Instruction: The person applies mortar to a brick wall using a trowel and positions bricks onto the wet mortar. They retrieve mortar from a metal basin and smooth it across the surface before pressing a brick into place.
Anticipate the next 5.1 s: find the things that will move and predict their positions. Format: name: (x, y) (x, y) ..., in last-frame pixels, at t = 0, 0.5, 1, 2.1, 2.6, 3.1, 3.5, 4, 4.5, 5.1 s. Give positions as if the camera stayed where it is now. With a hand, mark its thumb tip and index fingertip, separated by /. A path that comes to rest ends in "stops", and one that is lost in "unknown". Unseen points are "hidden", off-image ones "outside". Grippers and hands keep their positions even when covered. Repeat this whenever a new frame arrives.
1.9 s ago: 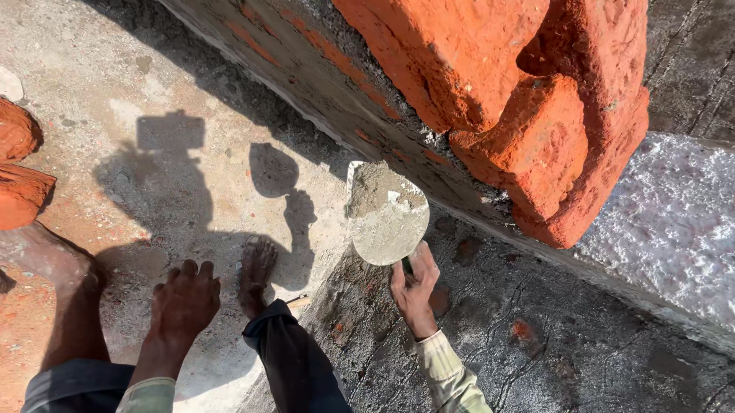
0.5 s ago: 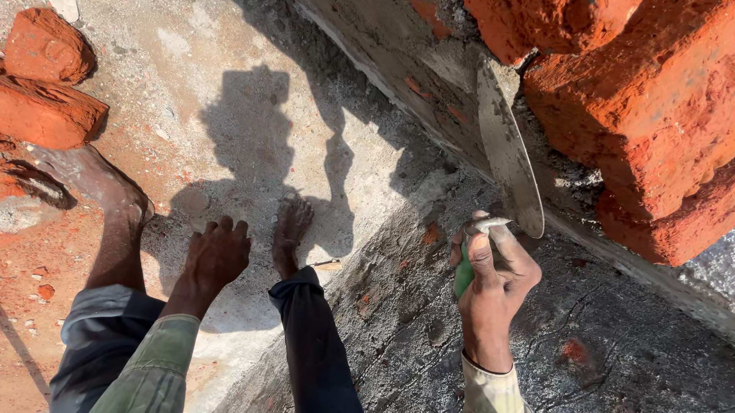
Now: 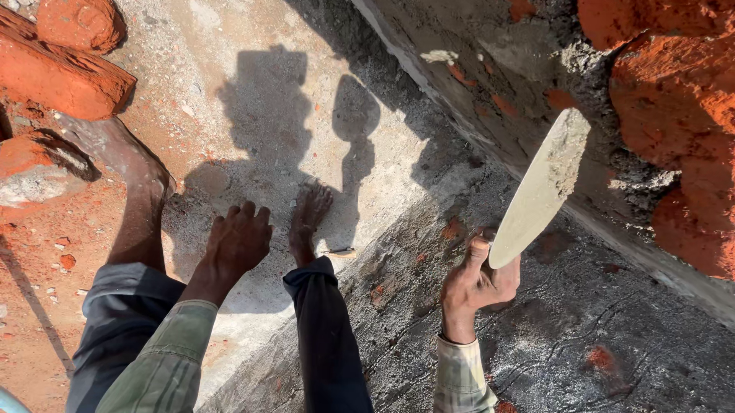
steel trowel with green handle: (535, 197) (462, 190) (434, 193) outside outside outside outside outside (198, 109) (245, 86)
left hand: (271, 230)/(261, 218) (268, 233)/(258, 221) (268, 246)/(262, 233) (246, 192)/(251, 190) (207, 206)/(212, 205) (214, 204)/(218, 193) (284, 184)/(277, 177) (269, 248)/(258, 224) (253, 245)/(240, 216) (260, 239)/(254, 222)
right hand: (481, 237)/(484, 227) (445, 230)/(451, 222) (432, 243)/(436, 230) outside outside outside outside outside (215, 163)/(206, 136) (237, 169)/(257, 159)

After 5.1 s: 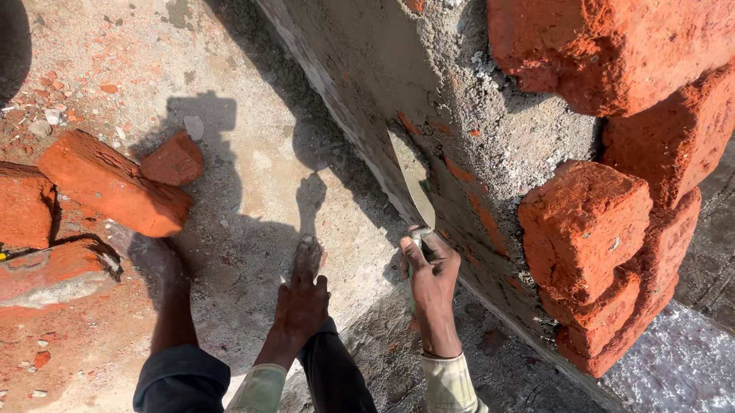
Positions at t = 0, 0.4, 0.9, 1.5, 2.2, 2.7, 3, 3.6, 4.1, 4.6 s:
steel trowel with green handle: (416, 193) (450, 201) (431, 184) (488, 206) (468, 223) (157, 163) outside outside outside outside
left hand: (328, 295)/(320, 281) (319, 290)/(311, 273) (322, 294)/(312, 280) (318, 297)/(310, 274) (309, 287)/(299, 275) (295, 287)/(287, 278) (282, 286)/(276, 273) (264, 275)/(251, 263) (283, 273)/(272, 267) (298, 262)/(288, 259)
right hand: (403, 236)/(404, 232) (439, 258)/(438, 248) (411, 243)/(416, 236) (462, 272)/(460, 256) (452, 275)/(461, 262) (205, 206)/(201, 192) (8, 116)/(17, 108) (46, 121)/(26, 101) outside outside

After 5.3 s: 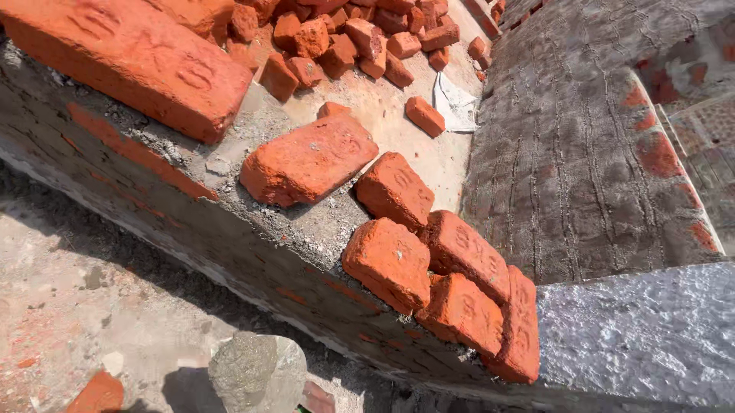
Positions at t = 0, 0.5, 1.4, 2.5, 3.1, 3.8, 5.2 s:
steel trowel with green handle: (262, 376) (379, 381) (379, 331) (404, 300) (430, 293) (423, 317) (357, 335)
left hand: (288, 396)/(277, 386) outside outside outside outside/(306, 410) outside outside
right hand: (291, 380)/(288, 356) (391, 399)/(389, 392) (380, 359)/(383, 350) (408, 320)/(410, 330) (436, 315)/(438, 323) (424, 342)/(426, 335) (375, 360)/(378, 350)

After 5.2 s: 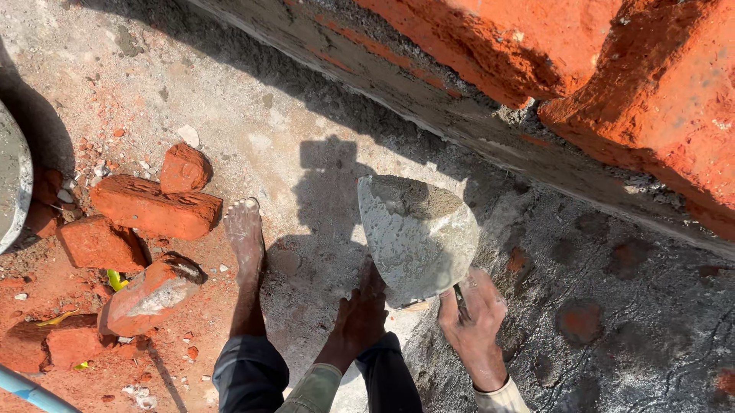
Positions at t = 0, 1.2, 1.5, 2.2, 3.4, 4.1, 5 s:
steel trowel with green handle: (420, 241) (398, 130) (392, 178) (33, 186) (108, 238) (67, 252) (213, 316)
left hand: (386, 315)/(379, 295) (394, 306)/(386, 286) (397, 308)/(390, 290) (299, 275)/(296, 265) (214, 342)/(217, 333) (234, 317)/(233, 305) (211, 351)/(220, 342)
right hand: (450, 280)/(455, 268) (405, 210)/(416, 205) (412, 244)/(422, 234) (70, 191)/(75, 190) (132, 227)/(121, 219) (106, 247)/(111, 236) (260, 341)/(261, 323)

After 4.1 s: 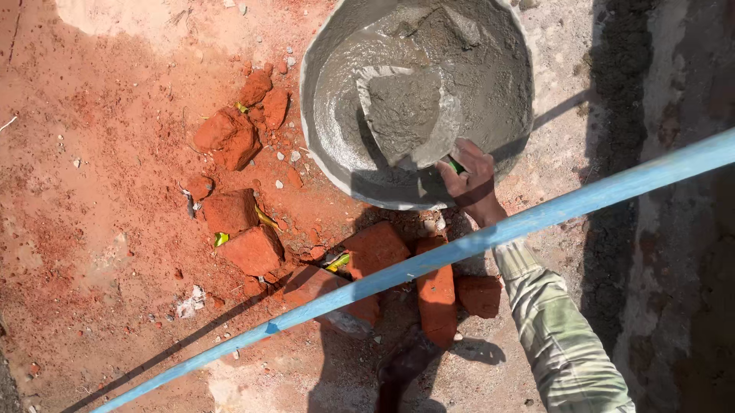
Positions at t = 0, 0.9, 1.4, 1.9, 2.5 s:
steel trowel with green handle: (411, 119) (521, 383) (503, 395) (503, 405) (544, 399)
left hand: (441, 335)/(429, 311) (481, 391)/(473, 380) outside unknown
right hand: (442, 170)/(451, 168) outside outside outside (516, 408)/(509, 398)

